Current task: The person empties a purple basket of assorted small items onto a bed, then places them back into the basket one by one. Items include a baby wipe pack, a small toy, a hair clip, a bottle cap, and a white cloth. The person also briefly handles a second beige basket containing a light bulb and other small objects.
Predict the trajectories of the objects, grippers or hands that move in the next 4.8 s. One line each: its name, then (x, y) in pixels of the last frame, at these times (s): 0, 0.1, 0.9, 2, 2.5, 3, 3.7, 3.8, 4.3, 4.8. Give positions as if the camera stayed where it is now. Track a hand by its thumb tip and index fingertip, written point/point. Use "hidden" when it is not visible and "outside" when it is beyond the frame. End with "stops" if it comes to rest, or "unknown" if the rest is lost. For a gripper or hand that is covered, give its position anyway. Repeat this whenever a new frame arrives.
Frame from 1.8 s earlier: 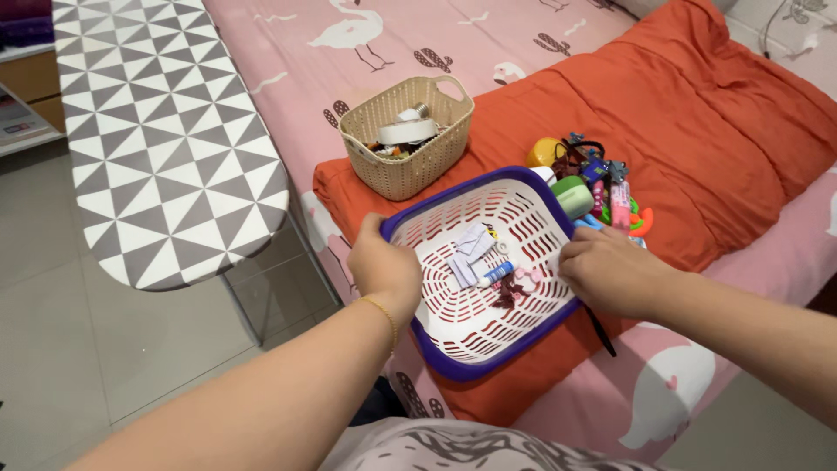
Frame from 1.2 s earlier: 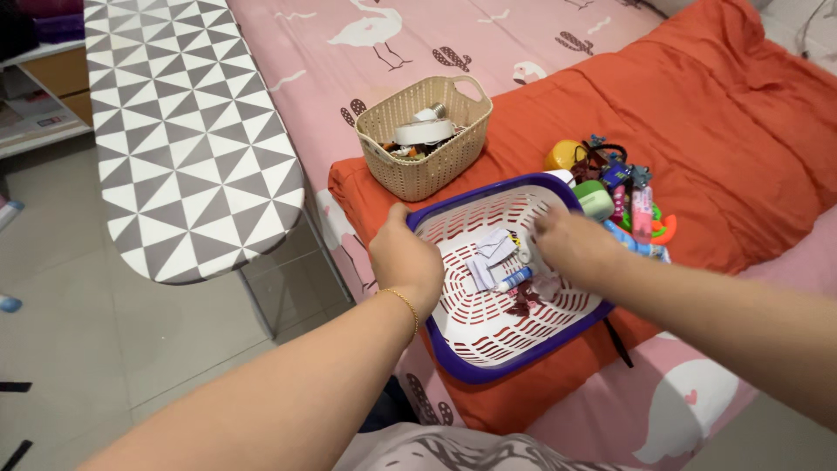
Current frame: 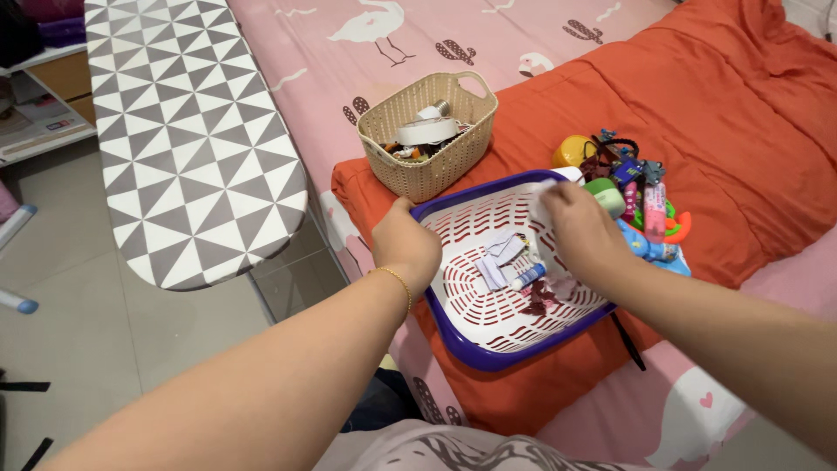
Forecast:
purple and white plastic basket: (510, 270) (512, 270) (529, 265) (534, 271) (534, 272) (508, 276) (515, 280) stops
crumpled white wipe: (541, 207) (530, 207) (467, 231) (465, 315) (533, 344) (540, 327) (527, 217) (524, 219) (568, 174) (402, 219)
left hand: (422, 235)/(422, 211) (424, 233)/(424, 211) (429, 235)/(421, 214) (430, 205)/(420, 227) (432, 204)/(418, 228) (422, 195)/(406, 213) (509, 213)/(501, 217) (498, 213)/(489, 207) (423, 246)/(384, 220) (409, 261)/(403, 247)
right hand: (551, 219)/(546, 206) (541, 213)/(537, 196) (477, 233)/(479, 226) (459, 319)/(451, 314) (537, 345)/(525, 349) (558, 322)/(547, 325) (555, 222)/(545, 207) (562, 220)/(549, 213) (552, 192)/(561, 168) (432, 225)/(412, 204)

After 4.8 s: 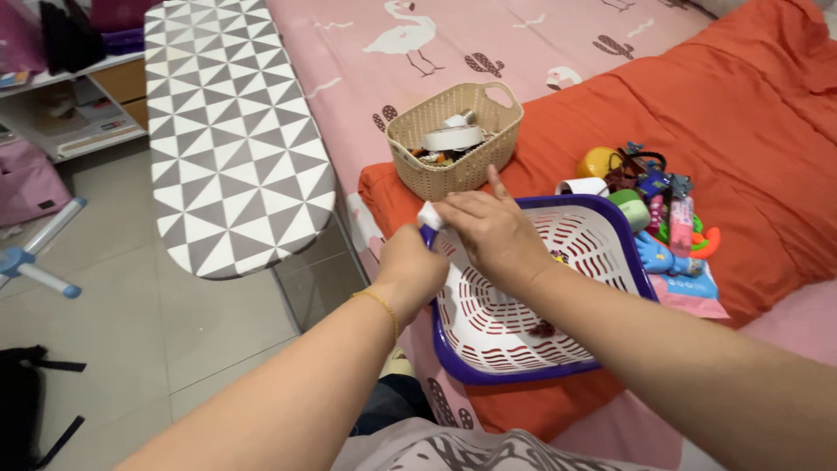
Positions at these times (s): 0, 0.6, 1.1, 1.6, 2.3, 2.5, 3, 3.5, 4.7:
purple and white plastic basket: (534, 288) (531, 305) (533, 310) (533, 310) (535, 260) (536, 252) (547, 269) stops
crumpled white wipe: (432, 217) (542, 194) (629, 253) (601, 338) (768, 202) (830, 200) (771, 229) stops
green-capped container: (629, 209) (629, 209) (629, 209) (629, 209) (629, 209) (629, 209) (637, 195) (656, 187) (520, 219)
blue and white inhaler tube: (573, 274) (573, 274) (573, 274) (573, 274) (573, 274) (573, 274) (573, 274) hidden (556, 273)
left hand: (434, 261)/(428, 248) (495, 239)/(481, 228) (473, 250)/(462, 250) (463, 258)/(450, 256) (460, 228)/(448, 232) (458, 229)/(446, 232) (467, 246)/(448, 236) (554, 268)/(533, 210) (524, 251)/(530, 242)
right hand: (458, 226)/(440, 206) (559, 205)/(547, 188) (631, 260)/(627, 241) (605, 331)/(613, 350) (802, 214)/(788, 213) (830, 199)/(826, 199) (613, 204)/(643, 187) (628, 204)/(668, 179) (554, 293)/(549, 270)

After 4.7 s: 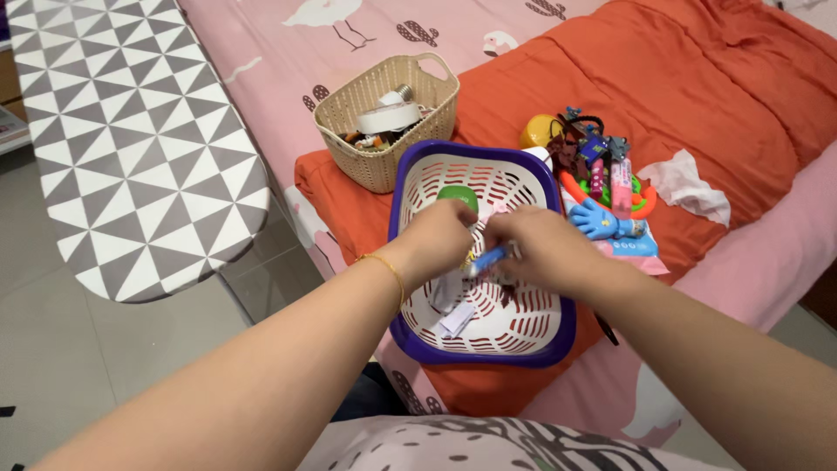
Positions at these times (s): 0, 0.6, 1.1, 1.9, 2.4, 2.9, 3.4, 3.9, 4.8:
blue and white inhaler tube: (488, 260) (491, 202) (437, 180) (472, 219) (463, 186) (485, 198) (479, 198) (479, 207) (467, 255)
left hand: (467, 231)/(472, 221) (480, 175)/(470, 196) (420, 147)/(422, 196) (489, 233)/(476, 218) (449, 184)/(447, 187) (463, 190)/(459, 194) (465, 182)/(456, 189) (476, 193)/(461, 186) (447, 251)/(470, 227)
right hand: (498, 270)/(492, 248) (521, 198)/(504, 202) (518, 216)/(517, 203) (648, 159)/(651, 142) (631, 149)/(630, 128) (519, 211)/(514, 191) (511, 193)/(503, 198) (505, 211)/(492, 218) (563, 214)/(556, 197)

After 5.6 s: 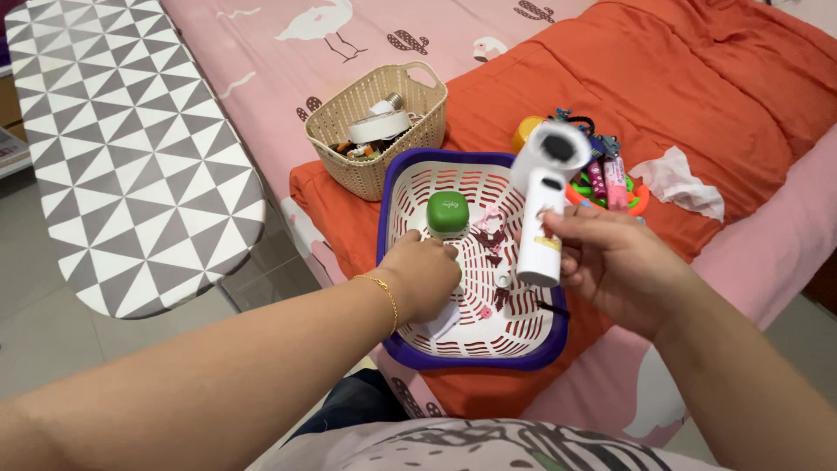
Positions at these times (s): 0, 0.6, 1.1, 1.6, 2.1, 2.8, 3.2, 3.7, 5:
white handheld fan with black strap: (545, 196) (495, 254) (489, 256) stops
bunch of hair accessories and pink tubes: (602, 164) (602, 164) (602, 164) (602, 164) (602, 164) (553, 113) (561, 125) (655, 107) (480, 250)
left hand: (434, 293)/(437, 286) (430, 290)/(439, 273) (448, 273)/(452, 261) (443, 272)/(448, 259) (457, 241)/(465, 220) (414, 192)/(425, 182) (427, 227)/(433, 212) (442, 226)/(452, 218) (454, 219)/(445, 224)
right hand: (552, 213)/(540, 223) (491, 285)/(504, 283) (570, 197)/(622, 154) (557, 239)/(621, 175) (535, 170)/(587, 114) (554, 146)/(591, 129) (570, 157)/(584, 131) (648, 76)/(650, 84) (470, 189)/(460, 222)

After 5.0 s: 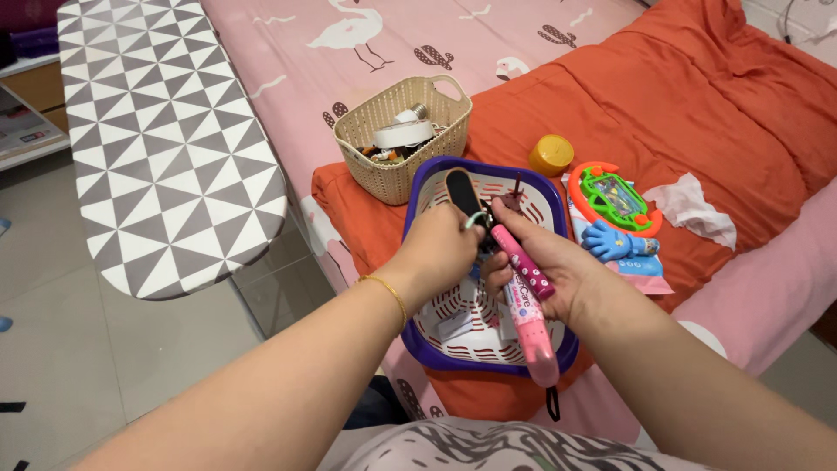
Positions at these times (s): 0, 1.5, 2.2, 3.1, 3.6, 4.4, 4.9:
bunch of hair accessories and pink tubes: (507, 255) (462, 296) (451, 234) stops
orange and green water game toy: (615, 200) (615, 200) (615, 200) (615, 200) (607, 186) (473, 231) (467, 255)
blue hand-shaped toy: (615, 243) (615, 243) (615, 243) (606, 230) (613, 212) (484, 264) (503, 281)
left hand: (477, 228)/(467, 233) (415, 220)/(393, 204) (500, 220)/(485, 207) (492, 324)/(493, 307) (480, 313)/(487, 298) (435, 214)/(427, 215) (434, 238)/(417, 225)
right hand: (495, 200)/(483, 231) (460, 254)/(461, 232) (514, 225)/(507, 225) (578, 233)/(628, 203) (587, 220)/(638, 179) (445, 271)/(490, 234) (477, 315)/(504, 242)

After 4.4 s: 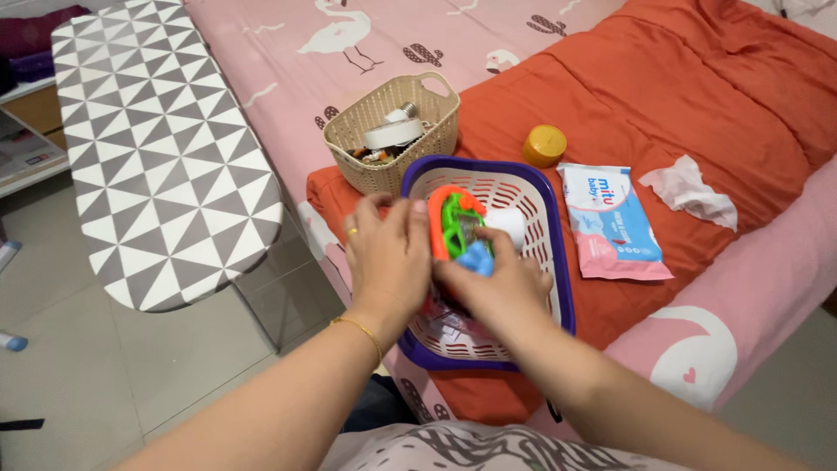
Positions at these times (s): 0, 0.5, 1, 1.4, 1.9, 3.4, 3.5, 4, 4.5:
crumpled white wipe: (689, 191) (689, 191) (689, 191) (689, 191) (689, 191) (689, 191) (689, 191) (689, 191) (674, 183)
orange and green water game toy: (458, 226) (452, 250) (463, 287) (470, 282) (461, 288) stops
blue hand-shaped toy: (476, 259) (494, 276) (481, 318) (515, 337) (515, 337) (515, 337) (515, 337) hidden hidden
round yellow jar: (544, 145) (544, 145) (544, 145) (542, 145) (510, 114) (432, 208) stops
pink and blue baby wipes pack: (611, 222) (611, 222) (611, 222) (611, 222) (611, 222) (528, 245) (511, 266) stops
left hand: (422, 210)/(416, 212) (425, 235)/(409, 222) (431, 259)/(410, 225) (485, 278)/(475, 228) (482, 270)/(456, 220) (463, 239)/(442, 227) (478, 269)/(446, 223) (476, 290)/(473, 238) (517, 334)/(536, 278)
right hand: (436, 267)/(481, 229) (468, 310)/(494, 236) (456, 330)/(490, 302) (547, 153)/(562, 114) (517, 144)/(549, 98) (549, 255)/(550, 253) (517, 280)/(538, 275) (512, 291)/(528, 243) (683, 209)/(692, 196)

